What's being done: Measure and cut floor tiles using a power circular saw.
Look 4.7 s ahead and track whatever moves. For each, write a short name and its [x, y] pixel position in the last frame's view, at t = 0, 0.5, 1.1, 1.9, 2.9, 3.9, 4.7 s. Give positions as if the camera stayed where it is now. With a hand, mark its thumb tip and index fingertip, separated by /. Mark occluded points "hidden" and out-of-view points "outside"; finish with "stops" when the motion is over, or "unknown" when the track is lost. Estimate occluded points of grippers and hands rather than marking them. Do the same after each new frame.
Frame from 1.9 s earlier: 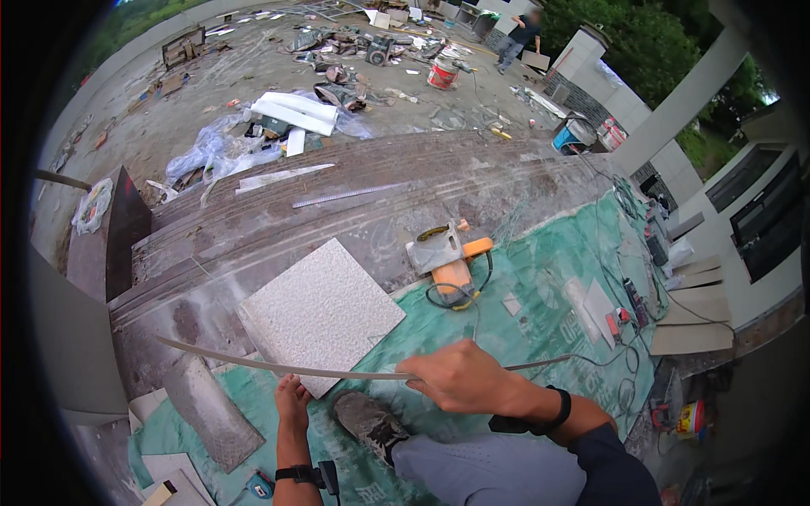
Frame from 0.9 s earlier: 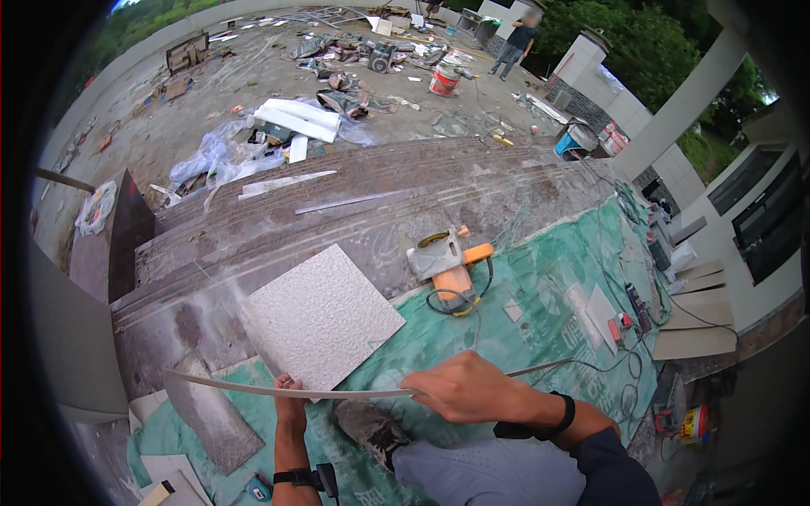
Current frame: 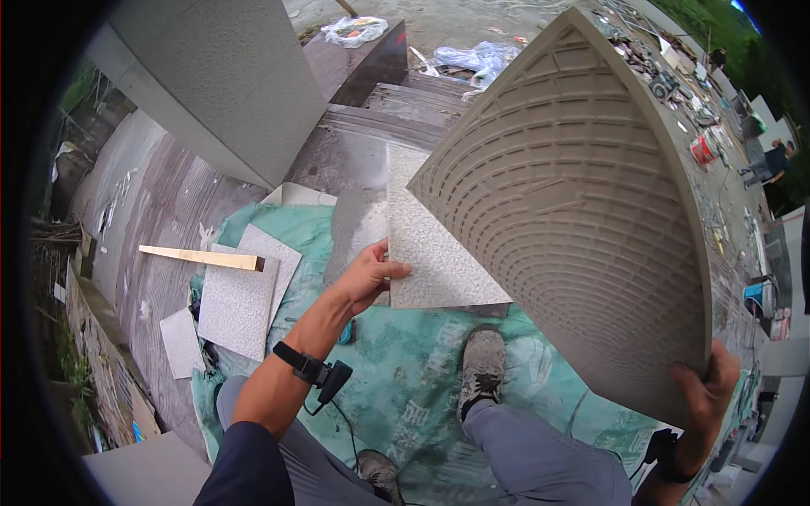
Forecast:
long rectangular textured tile: [582, 215] [506, 176] [481, 204] [468, 255] [538, 257] stops
square textured tile: [430, 247] [215, 317] [195, 281] [234, 269] [566, 321] [480, 270] [477, 265]
left hand: [410, 270]/[414, 245] [236, 328]/[237, 295] [148, 351]/[153, 327] [173, 324]/[184, 305] [308, 328]/[312, 292] [363, 281]/[359, 274] [359, 283]/[357, 275]
right hand: [677, 371]/[688, 352] [588, 224]/[590, 196] [512, 218]/[505, 209] [477, 313]/[462, 285] [481, 297]/[471, 292] [495, 283]/[499, 288] [496, 275]/[495, 285]

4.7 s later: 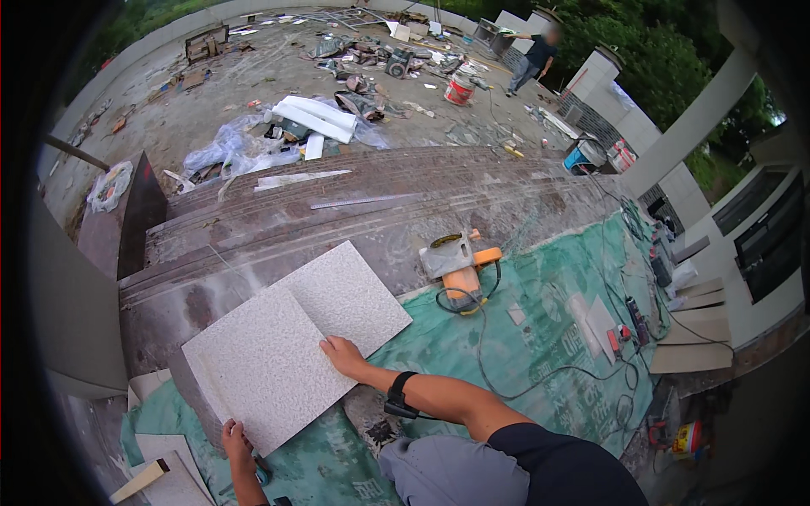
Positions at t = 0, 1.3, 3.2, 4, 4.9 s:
left hand: [238, 425]/[234, 419] [220, 434]/[213, 426] [246, 416]/[229, 416] [260, 445]/[250, 447] [250, 444]/[250, 445]
right hand: [320, 342]/[328, 348] [322, 347]/[329, 353] [309, 340]/[332, 339] [286, 287]/[284, 276] [286, 286]/[285, 276]

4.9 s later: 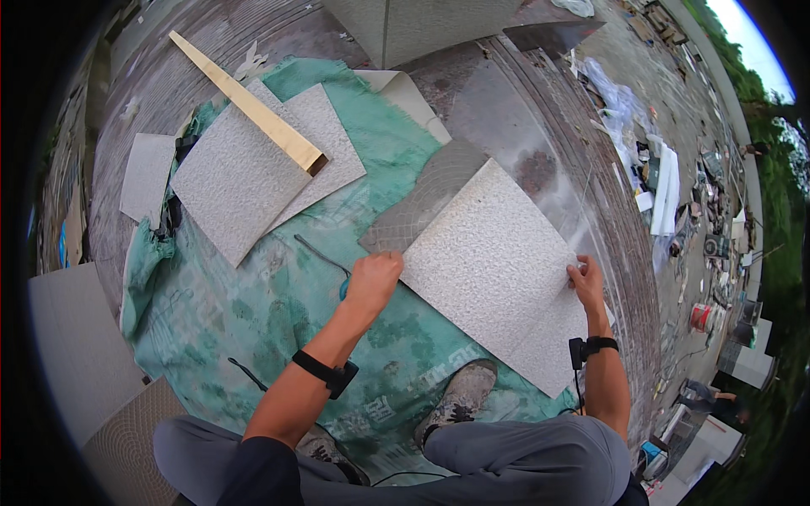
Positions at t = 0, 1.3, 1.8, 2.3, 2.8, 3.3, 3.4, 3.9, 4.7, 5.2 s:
square textured tile: [487, 257] [475, 255] [478, 254] [479, 258] [469, 251] stops
left hand: [389, 268]/[389, 268] [358, 257]/[357, 246] [354, 259]/[355, 241] [386, 219]/[382, 193] [435, 159]/[421, 146] [439, 142]/[431, 140] [441, 138]/[434, 141] [455, 132]/[448, 139] [458, 121]/[446, 125] [459, 119]/[443, 119]
right hand: [569, 267]/[576, 259] [548, 256]/[559, 249] stops

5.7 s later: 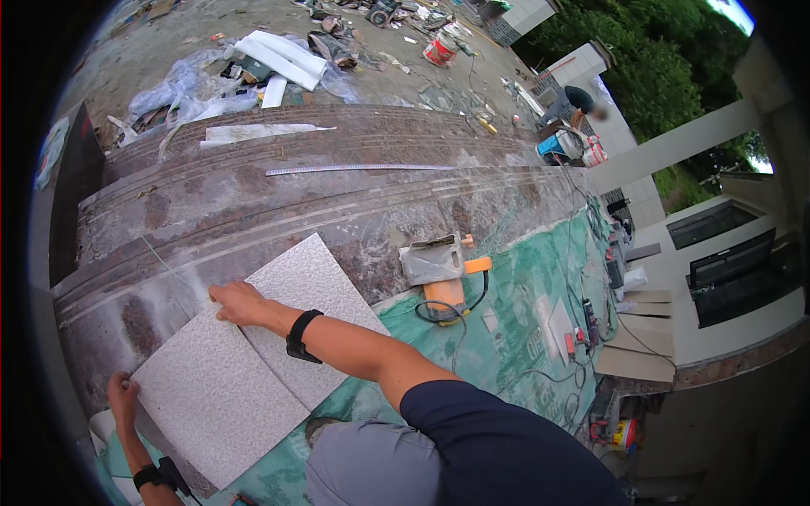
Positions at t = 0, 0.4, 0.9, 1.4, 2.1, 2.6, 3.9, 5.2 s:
orange power circular saw: [440, 273] [440, 273] [440, 273] [440, 273] [440, 273] [440, 273] [440, 256] [416, 296]
left hand: [130, 385]/[123, 372] [134, 386]/[127, 377] [142, 397]/[124, 384] [186, 449]/[177, 444] [196, 462]/[187, 455] [207, 471]/[186, 464] [243, 436]/[204, 393] [245, 436]/[205, 388]
right hand: [222, 317]/[219, 301] [221, 317]/[217, 299] [222, 318]/[218, 301] [279, 384]/[277, 359] [286, 398]/[287, 376] [351, 365]/[353, 360] [481, 240]/[482, 239] [439, 290]/[430, 288]

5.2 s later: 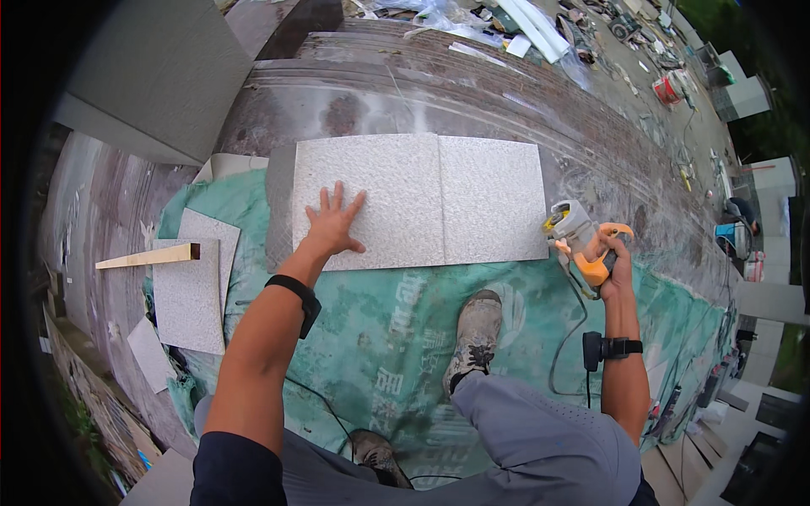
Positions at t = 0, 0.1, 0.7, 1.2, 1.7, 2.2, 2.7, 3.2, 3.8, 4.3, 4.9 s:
square textured tile: [370, 201] [370, 201] [370, 201] [370, 201] [370, 201] [370, 201] [370, 201] [370, 201] [369, 200] [352, 204] [315, 213]
orange power circular saw: [586, 240] [582, 233] [491, 141] [482, 128] [479, 127] [478, 132] [483, 170] [489, 235] [510, 262] [531, 238] [489, 137]
right hand: [611, 237]/[604, 234] [609, 232]/[602, 223] [500, 146]/[503, 141] [492, 136]/[494, 135] [490, 134]/[492, 133] [489, 140]/[491, 139] [495, 180]/[496, 180] [502, 250]/[503, 245] [530, 283]/[531, 272] [554, 258]/[555, 246] [504, 142]/[506, 137]

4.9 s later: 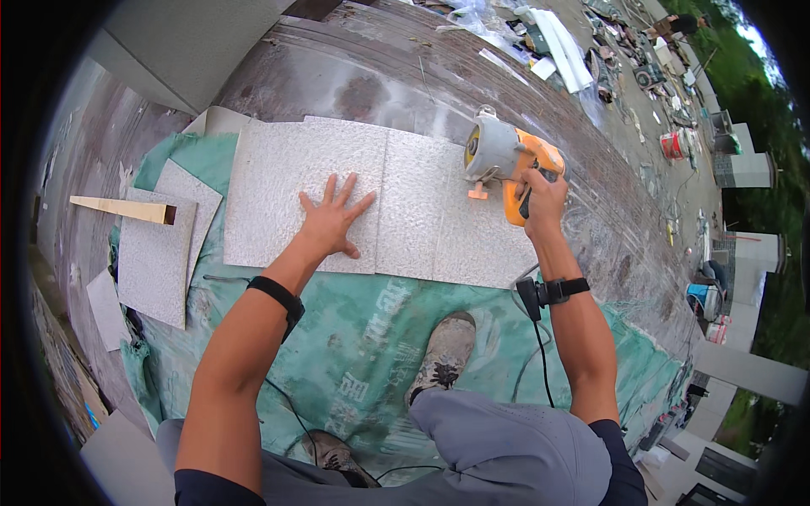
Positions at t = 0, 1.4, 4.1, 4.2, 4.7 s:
orange power circular saw: [510, 161] [495, 147] [489, 195] stops
left hand: [350, 261]/[372, 196] [355, 262]/[375, 197] [353, 277]/[369, 229] stops
right hand: [526, 172]/[529, 166] [511, 158]/[515, 152] [508, 206]/[510, 204] [508, 207]/[509, 204] [506, 199]/[506, 200]

